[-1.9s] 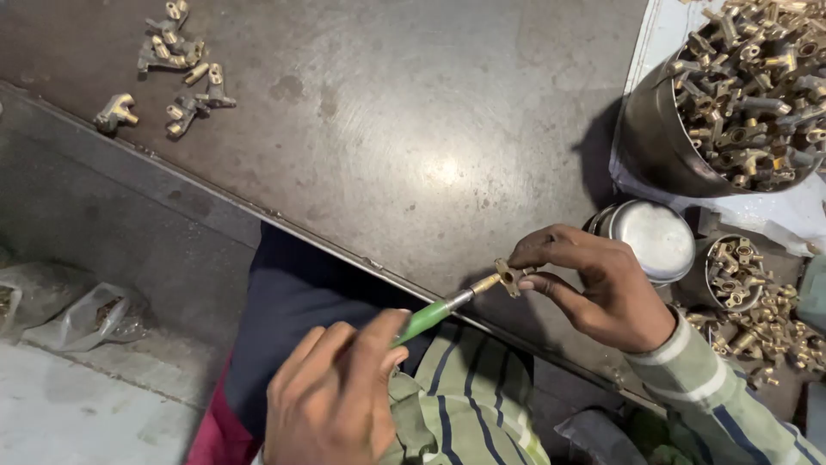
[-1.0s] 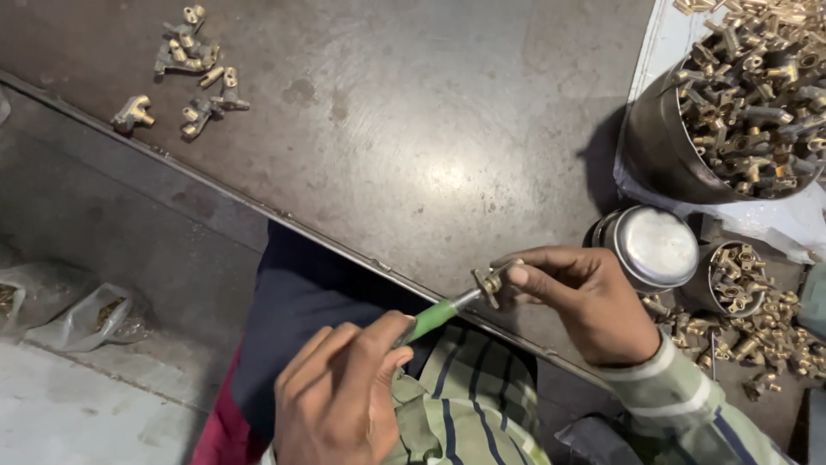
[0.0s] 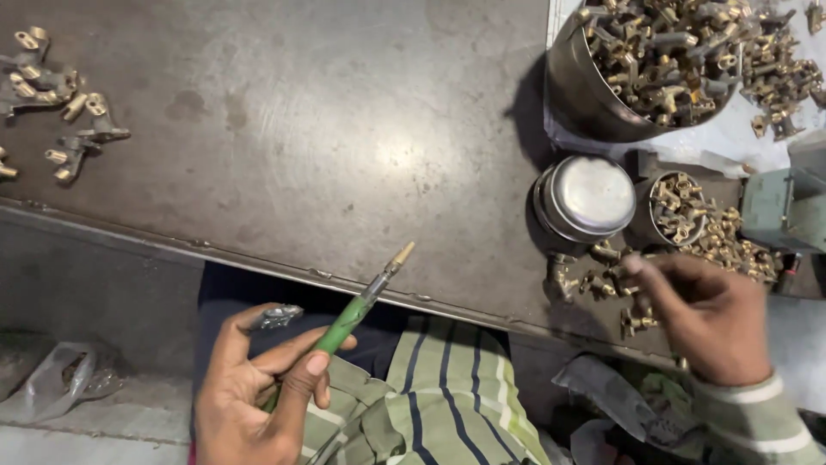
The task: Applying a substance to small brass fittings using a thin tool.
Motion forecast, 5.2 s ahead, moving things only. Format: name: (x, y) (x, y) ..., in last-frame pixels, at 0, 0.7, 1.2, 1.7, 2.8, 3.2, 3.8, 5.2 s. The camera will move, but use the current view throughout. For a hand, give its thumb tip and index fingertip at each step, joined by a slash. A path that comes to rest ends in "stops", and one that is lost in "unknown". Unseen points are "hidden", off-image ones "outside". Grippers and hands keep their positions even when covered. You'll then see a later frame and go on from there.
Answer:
green-handled thin tool: (348, 320) (201, 343) (145, 371) (168, 353) (308, 356) (334, 353) (348, 364) (425, 338)
brass valve fitting: (99, 123) (99, 123) (127, 128) (222, 160) (374, 296) (407, 302) (408, 309) hidden
small tapered brass plug: (401, 254) (231, 243) (166, 276) (202, 254) (108, 195) stops
left hand: (318, 349)/(287, 310) (176, 390)/(146, 360) (123, 424)/(86, 394) (142, 402)/(109, 375) (294, 378)/(265, 354) (319, 373)/(292, 349) (330, 385)/(299, 345) (370, 367)/(352, 294)
right hand: (627, 273)/(630, 271) (280, 210)/(284, 198) (125, 116)/(90, 108) (222, 173)/(192, 161) (417, 271)/(399, 230) (426, 305)/(407, 284) (432, 310)/(416, 301) (438, 300)/(420, 294)

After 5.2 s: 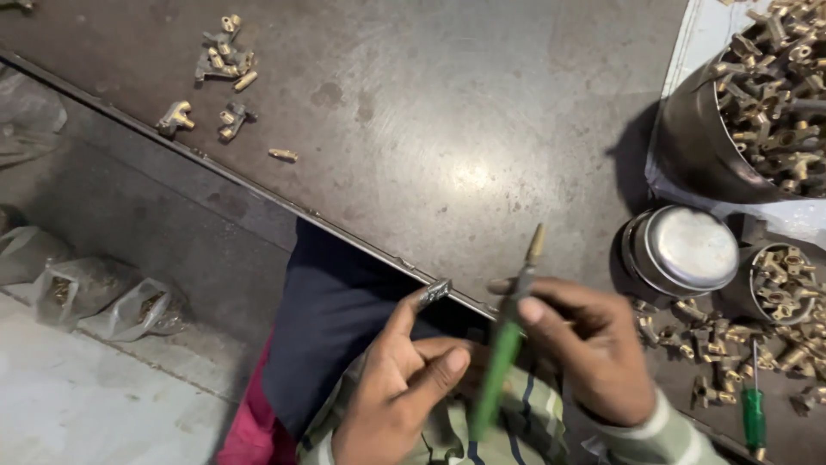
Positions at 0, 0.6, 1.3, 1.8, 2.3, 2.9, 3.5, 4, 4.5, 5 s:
green-handled thin tool: (505, 346) (574, 393) (572, 390) (465, 292) (469, 298) (438, 312) (462, 315) (459, 325) (465, 304) (455, 333)
brass valve fitting: hidden (598, 361) (553, 315) (521, 283) (550, 250) (518, 268) (538, 262) (535, 262) (537, 266) (614, 234)
left hand: (462, 354)/(448, 286) (465, 346)/(488, 272) (459, 350)/(488, 287) (463, 336)/(428, 272) (400, 337)/(430, 302) (404, 324)/(391, 279) (440, 335)/(420, 280) (446, 336)/(435, 293) (413, 333)/(427, 306) (422, 343)/(413, 289)
right hand: (526, 313)/(505, 304) (549, 357)/(524, 315) (551, 346)/(520, 312) (486, 278)/(478, 260) (582, 232)/(550, 219) (551, 268)/(533, 246) (561, 260)/(547, 238) (561, 255)/(547, 236) (594, 248)/(546, 239) (637, 244)/(619, 218)

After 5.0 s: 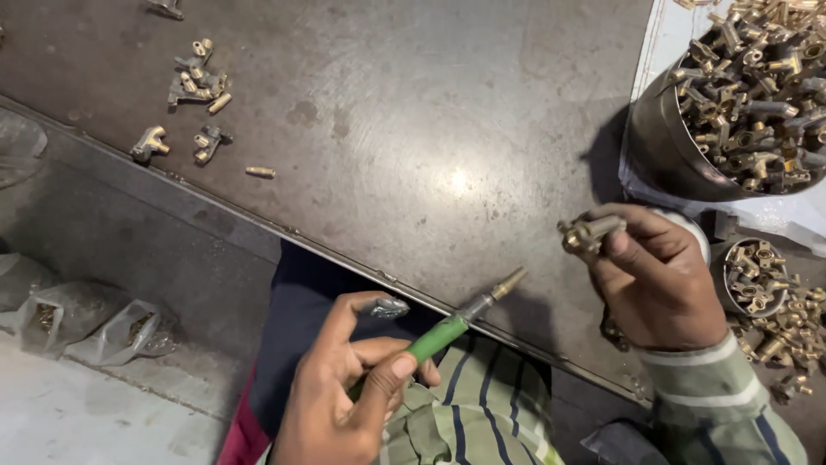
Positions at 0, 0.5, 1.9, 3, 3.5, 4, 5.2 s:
green-handled thin tool: (436, 340) (426, 322) (586, 239) (427, 297) (385, 295) (342, 299) (329, 292)
brass valve fitting: (587, 235) (504, 268) (674, 182) hidden hidden hidden hidden
left hand: (404, 352)/(394, 299) (406, 339)/(396, 295) (558, 257)/(548, 187) (403, 314)/(374, 269) (365, 311)/(336, 277) (319, 322)/(288, 304) (300, 327)/(273, 300)
right hand: (610, 243)/(592, 219) (534, 267)/(513, 257) (629, 262)/(584, 244) outside outside (818, 193)/(819, 189) (709, 207)/(700, 192)

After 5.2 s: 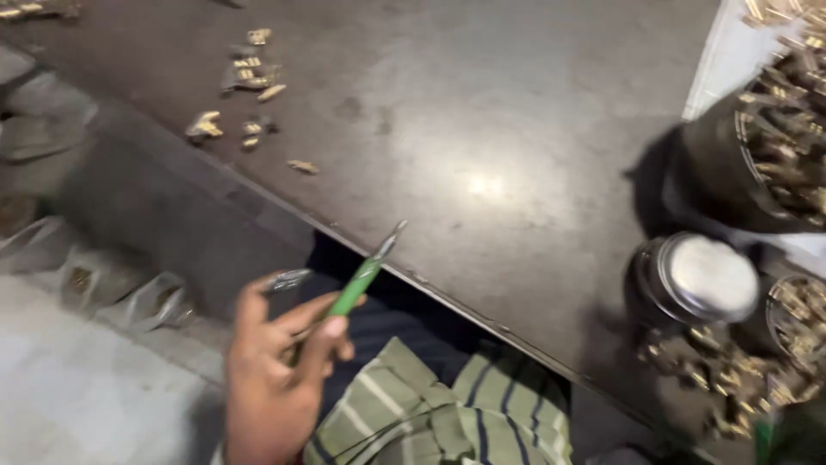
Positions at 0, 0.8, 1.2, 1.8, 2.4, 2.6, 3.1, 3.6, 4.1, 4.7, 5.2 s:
green-handled thin tool: (356, 287) (244, 318) (250, 301) (395, 305) (376, 352) (405, 365) (413, 389) (415, 369) (419, 388) (423, 372) (424, 381)
brass valve fitting: (254, 44) (257, 55) (339, 122) (448, 270) (426, 320) (471, 333) (488, 353) (479, 346) (487, 357) (490, 342) (514, 343)
left hand: (327, 319)/(302, 289) (232, 353)/(197, 335) (236, 330)/(197, 308) (385, 337)/(386, 310) (355, 367)/(344, 339) (390, 380)/(379, 348) (405, 405)/(388, 354) (400, 378)/(382, 349) (408, 392)/(388, 347) (410, 378)/(393, 341) (412, 392)/(390, 337)
right hand: (748, 235)/(739, 218) (274, 40)/(265, 21) (362, 100)/(361, 97) (476, 258)/(474, 232) (504, 292)/(493, 259) (497, 336)/(483, 313) (514, 358)/(502, 336) (506, 351)/(496, 322) (508, 364)/(498, 338) (510, 347)/(498, 321) (527, 352)/(515, 330)

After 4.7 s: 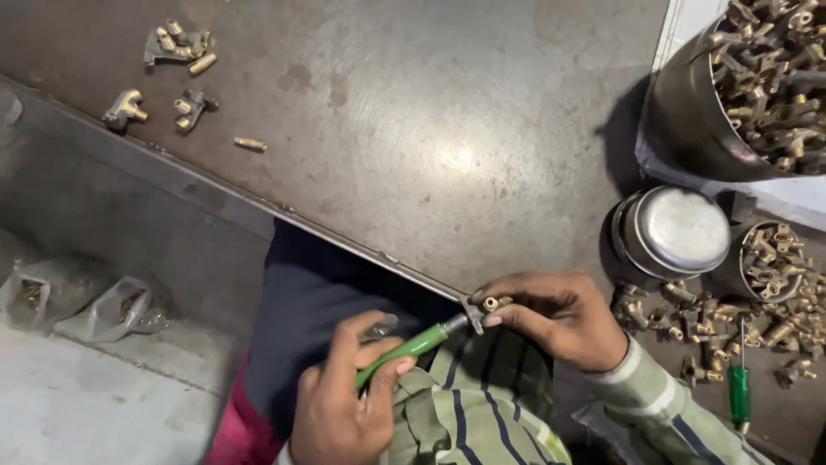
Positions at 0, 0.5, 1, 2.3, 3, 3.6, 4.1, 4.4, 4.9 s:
green-handled thin tool: (413, 346) (415, 355) (407, 345) (94, 360) (125, 352) (200, 317) (357, 291) (361, 356) (410, 328)
brass valve fitting: (481, 309) (506, 308) (531, 287) (487, 189) (316, 113) stops
brass valve fitting: (163, 48) (163, 48) (163, 48) (163, 48) (163, 48) (273, 124) (400, 249) (421, 301) (447, 270)
left hand: (400, 353)/(379, 316) (403, 367)/(376, 312) (396, 362)/(366, 321) (85, 371)/(52, 373) (123, 382)/(85, 380) (182, 356)/(121, 340) (330, 336)/(314, 277) (356, 366)/(320, 317) (391, 338)/(374, 295)
right hand: (502, 313)/(488, 287) (520, 316)/(506, 295) (539, 303)/(530, 278) (497, 198)/(498, 177) (230, 44)/(223, 25) (306, 129)/(295, 106) (439, 247)/(411, 231) (450, 301)/(425, 261) (478, 255)/(459, 237)

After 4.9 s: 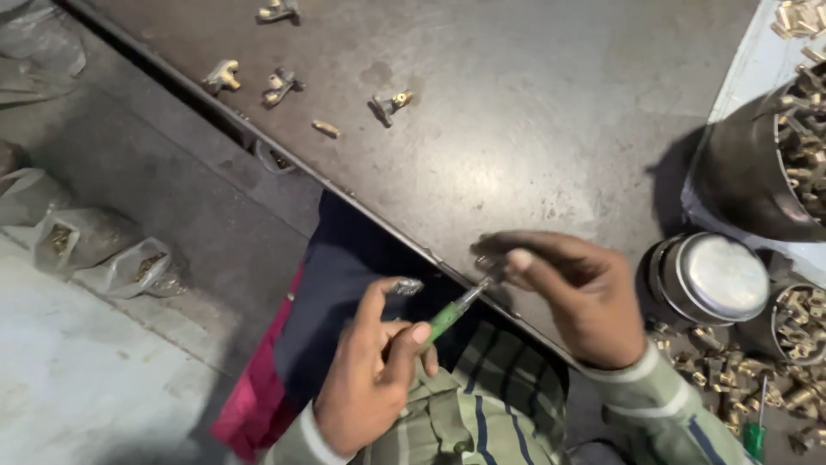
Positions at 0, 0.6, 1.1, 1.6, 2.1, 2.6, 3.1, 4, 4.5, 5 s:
green-handled thin tool: (443, 319) (454, 326) (441, 334) (425, 327) (434, 336) (462, 337) (528, 349) (598, 407) (589, 388) (463, 300)
brass valve fitting: (493, 266) (557, 276) (503, 293) (499, 296) (502, 314) (532, 295) (592, 329) (625, 368) (610, 325) (594, 280)
left hand: (424, 326)/(412, 283) (450, 339)/(425, 284) (439, 342)/(420, 291) (420, 335)/(401, 293) (430, 349)/(412, 303) (447, 343)/(427, 289) (494, 341)/(481, 279) (466, 331)/(540, 277) (471, 340)/(547, 291) (436, 309)/(419, 278)
right hand: (519, 259)/(501, 241) (584, 253)/(549, 258) (529, 277)/(501, 273) (529, 311)/(519, 278) (522, 324)/(508, 306) (535, 299)/(530, 286) (550, 325)/(529, 306) (572, 364)/(551, 325) (570, 344)/(539, 307) (590, 262)/(555, 243)

